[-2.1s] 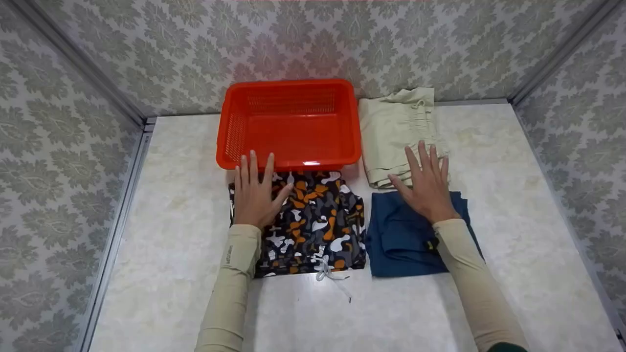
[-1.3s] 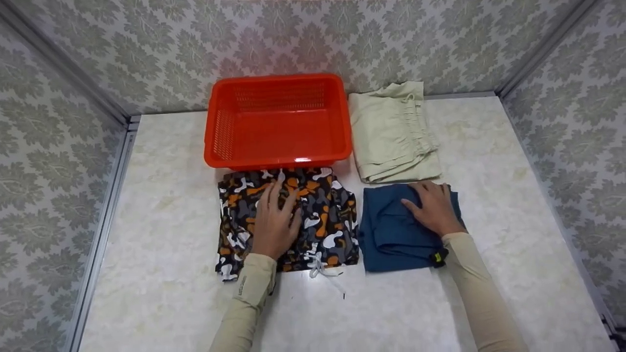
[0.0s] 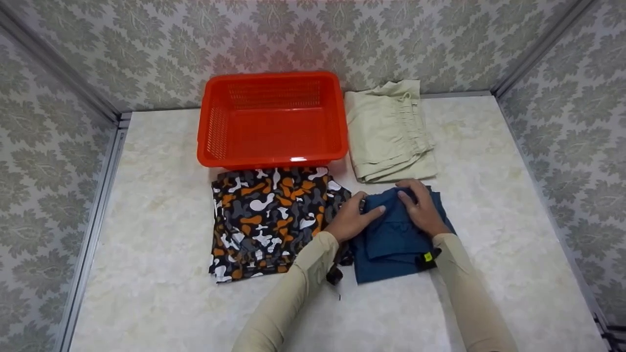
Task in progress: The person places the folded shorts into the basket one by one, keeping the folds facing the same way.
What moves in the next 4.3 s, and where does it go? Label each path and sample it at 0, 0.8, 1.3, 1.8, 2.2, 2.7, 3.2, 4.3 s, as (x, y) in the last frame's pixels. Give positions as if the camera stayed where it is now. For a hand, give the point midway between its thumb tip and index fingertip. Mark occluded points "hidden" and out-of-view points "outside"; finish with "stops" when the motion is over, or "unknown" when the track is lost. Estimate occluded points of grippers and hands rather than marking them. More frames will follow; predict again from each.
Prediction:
teal blue shorts: (399, 235) (388, 227) (363, 221) (362, 222) (360, 213) (338, 170) (300, 132) (283, 130)
left hand: (374, 204) (354, 205) (320, 207) (324, 212) (321, 201) (295, 168) (259, 129) (254, 121)
right hand: (392, 188) (397, 180) (391, 194) (379, 197) (384, 186) (368, 143) (327, 115) (306, 116)

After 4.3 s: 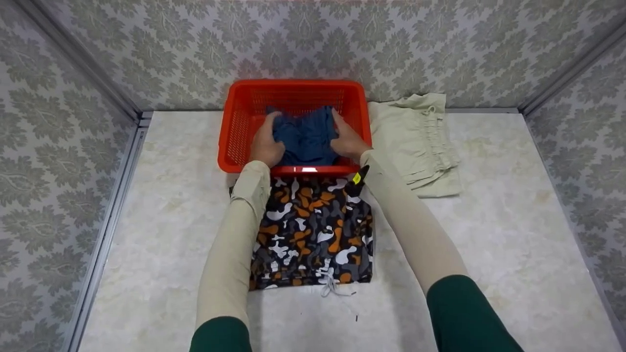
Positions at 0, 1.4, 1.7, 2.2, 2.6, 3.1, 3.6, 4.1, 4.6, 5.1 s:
orange camouflage shorts: (305, 232) (302, 235) (305, 234) (323, 234) (325, 234) (333, 234) (343, 233) (350, 234) (350, 234) (369, 232)
left hand: (276, 128) (318, 225) (328, 228) (352, 228) (355, 228) (362, 228) (315, 221) (291, 214) (292, 217) (301, 208)
right hand: (330, 126) (378, 192) (382, 205) (375, 213) (360, 222) (363, 207) (379, 207) (389, 203) (380, 214) (404, 208)

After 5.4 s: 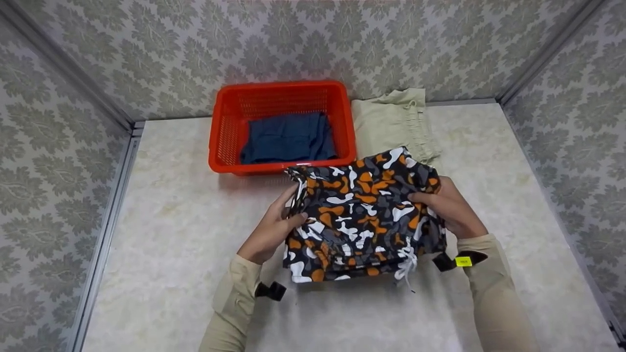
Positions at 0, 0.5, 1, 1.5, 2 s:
orange camouflage shorts: (363, 217) (355, 187) (318, 120) (285, 75) (286, 75)
left hand: (298, 196) (286, 165) (250, 99) (221, 64) (219, 62)
right hand: (399, 188) (397, 160) (362, 97) (333, 64) (335, 63)

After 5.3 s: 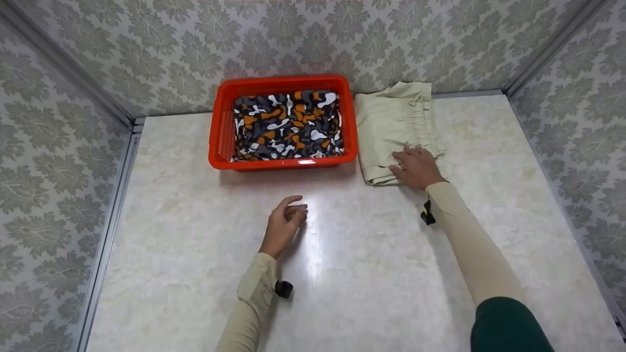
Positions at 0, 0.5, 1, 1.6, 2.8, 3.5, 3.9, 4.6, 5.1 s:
beige shorts: (398, 135) (398, 141) (397, 149) (390, 172) (362, 201) (348, 207) (347, 206) (356, 232) (343, 194)
left hand: (299, 197) (339, 193) (359, 191) (348, 194) (309, 195) (298, 198) (303, 197) (311, 224) (300, 192)
right hand: (387, 158) (382, 170) (377, 178) (369, 193) (335, 204) (393, 179) (382, 187) (392, 204) (385, 169)

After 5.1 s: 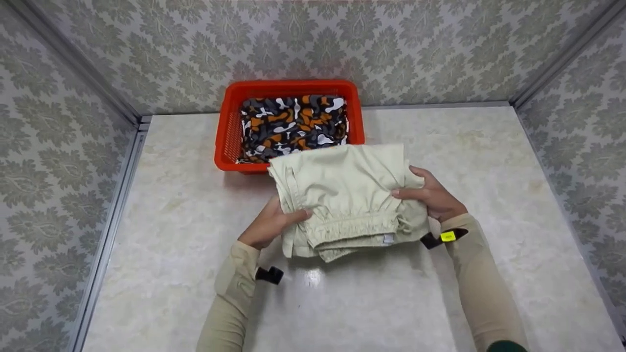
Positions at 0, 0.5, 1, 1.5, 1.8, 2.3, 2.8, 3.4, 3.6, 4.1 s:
beige shorts: (349, 200) (309, 131) (295, 122) (293, 125) stops
left hand: (305, 197) (265, 125) (256, 116) (243, 121) (284, 124) (293, 139) (294, 141) (291, 136) (294, 134) (295, 171)
right hand: (391, 177) (343, 118) (336, 106) (333, 108) (301, 123) (301, 137) (301, 139) (303, 138) (315, 140) (347, 172)

